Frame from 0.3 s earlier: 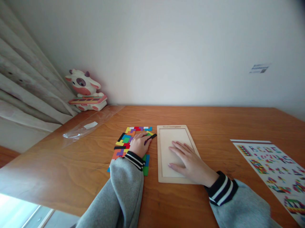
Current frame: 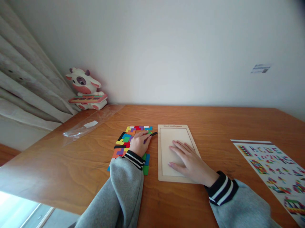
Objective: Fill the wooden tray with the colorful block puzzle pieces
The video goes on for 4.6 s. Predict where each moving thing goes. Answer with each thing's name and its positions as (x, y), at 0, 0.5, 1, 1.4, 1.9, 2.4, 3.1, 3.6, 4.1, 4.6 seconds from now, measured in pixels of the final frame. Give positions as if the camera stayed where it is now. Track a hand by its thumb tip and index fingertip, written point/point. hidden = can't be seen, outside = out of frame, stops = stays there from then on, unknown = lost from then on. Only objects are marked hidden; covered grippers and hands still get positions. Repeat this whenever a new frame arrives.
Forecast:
orange U-shaped piece: hidden (157, 138) (175, 147) (171, 139) (168, 140) (169, 141) (164, 164) (160, 171) (159, 167) (160, 173)
green square piece: (150, 133) (162, 133) (175, 139) (174, 144) (171, 146) (172, 145) (176, 143) (174, 145) (175, 145) (173, 147)
black bar piece: (153, 134) (167, 139) (181, 141) (177, 146) (175, 150) (175, 153) (179, 150) (177, 153) stops
left hand: (150, 137)/(151, 136) (161, 142)/(164, 139) (173, 150)/(178, 144) (173, 149)/(169, 134) (170, 143)/(166, 139) (170, 141)/(166, 140) (170, 158)/(168, 158) (165, 165)/(161, 161) (163, 163)/(165, 152) (165, 167)/(165, 144)
right hand: (170, 164)/(169, 148) (171, 153)/(169, 142) (183, 139)/(178, 143) (179, 143)/(177, 141) (176, 148)/(174, 145) (175, 148)/(174, 147) (179, 145)/(177, 141) (176, 148)/(177, 146) (176, 148)/(177, 143) (174, 150)/(174, 146)

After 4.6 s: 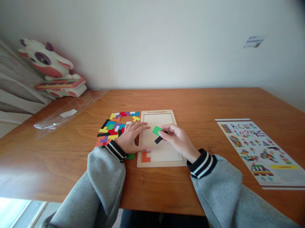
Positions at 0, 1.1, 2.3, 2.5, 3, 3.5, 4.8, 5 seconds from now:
green square piece: (157, 130) (150, 133) (151, 139) (151, 139) (151, 139) (152, 140) (153, 140) (154, 137)
black bar piece: (160, 138) (157, 150) (154, 152) (153, 152) (150, 156) stops
left hand: (150, 151)/(151, 129) (151, 138)/(147, 132) (152, 143)/(149, 135) (153, 143)/(150, 135) (152, 143)/(150, 136) (150, 139)/(148, 135) (153, 143)/(153, 139) (146, 133)/(147, 134)
right hand: (158, 133)/(159, 130) (152, 146)/(160, 144) (154, 155)/(155, 151) (154, 156)/(155, 152) (151, 159)/(149, 156) (149, 158)/(147, 154) (155, 143)/(154, 142) (156, 140)/(154, 137)

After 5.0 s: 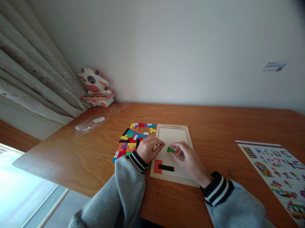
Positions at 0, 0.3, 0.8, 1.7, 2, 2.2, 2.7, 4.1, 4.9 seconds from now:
green square piece: (171, 149) (172, 149) (170, 152) (152, 138) stops
black bar piece: (126, 132) (126, 132) (126, 132) (126, 131) (125, 132) (125, 132) (127, 129) (170, 172) (170, 172)
left hand: (163, 145)/(163, 145) (166, 151)/(167, 144) (168, 154)/(170, 148) (128, 132)/(128, 129) (126, 133)/(125, 132) (126, 134)/(125, 131) (127, 133)/(126, 129) (168, 161)/(170, 154) (167, 164)/(167, 159)
right hand: (172, 152)/(170, 150) (172, 152)/(172, 145) (173, 153)/(171, 152) (172, 154)/(169, 149) (172, 155)/(169, 149) (172, 155)/(168, 149) (172, 155)/(168, 149) (170, 172)/(177, 173) (171, 174)/(173, 171)

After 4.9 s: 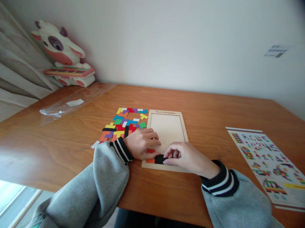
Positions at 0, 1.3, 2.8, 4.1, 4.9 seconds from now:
orange U-shaped piece: (124, 115) hidden (125, 114) (176, 139) (190, 161)
left hand: (159, 153)/(159, 147) (136, 119)/(133, 117) (131, 116)/(126, 109) (170, 146)/(168, 142) (167, 151)/(168, 153)
right hand: (163, 163)/(165, 160) (163, 149)/(164, 154) (177, 130)/(176, 127) (177, 140)/(174, 134) (184, 159)/(180, 151)

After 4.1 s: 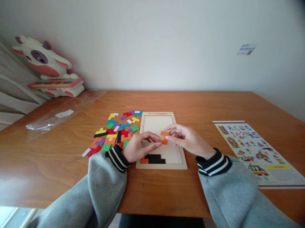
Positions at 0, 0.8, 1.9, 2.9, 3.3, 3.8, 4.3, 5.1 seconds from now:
orange U-shaped piece: (164, 137) (180, 156) stops
black bar piece: (119, 137) (119, 137) (119, 137) (127, 127) (160, 139) (170, 154) (172, 156) (171, 157)
left hand: (160, 145)/(159, 141) (158, 150)/(160, 152) (122, 136)/(123, 129) (141, 131)/(138, 131) (165, 140)/(167, 141) (165, 145)/(167, 144) (166, 152)/(168, 151) (166, 152)/(168, 151)
right hand: (166, 139)/(164, 133) (175, 156)/(172, 149) (175, 131)/(174, 132) (170, 134)/(170, 134) (168, 143)/(167, 141) (173, 152)/(175, 153) (171, 155)/(175, 154) (168, 147)/(176, 149)

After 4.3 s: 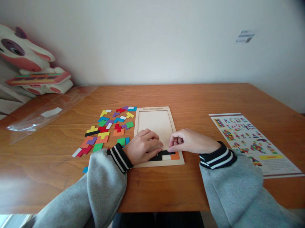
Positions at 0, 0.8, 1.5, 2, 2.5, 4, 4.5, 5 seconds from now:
small white rectangular piece: (123, 117) (123, 117) (123, 118) (133, 117) (161, 139) (166, 158) stops
left hand: (160, 149)/(163, 147) (161, 149)/(163, 147) (125, 118)/(122, 117) (135, 121)/(133, 115) (158, 147)/(161, 139) (146, 131)/(153, 130) (115, 116)/(120, 114) (111, 136)/(109, 135)
right hand: (166, 152)/(171, 150) (163, 144)/(172, 144) (161, 142)/(173, 145) (162, 140)/(170, 142) (157, 143)/(160, 141) (161, 143)/(164, 143) (170, 124)/(171, 125) (170, 125)/(171, 125)

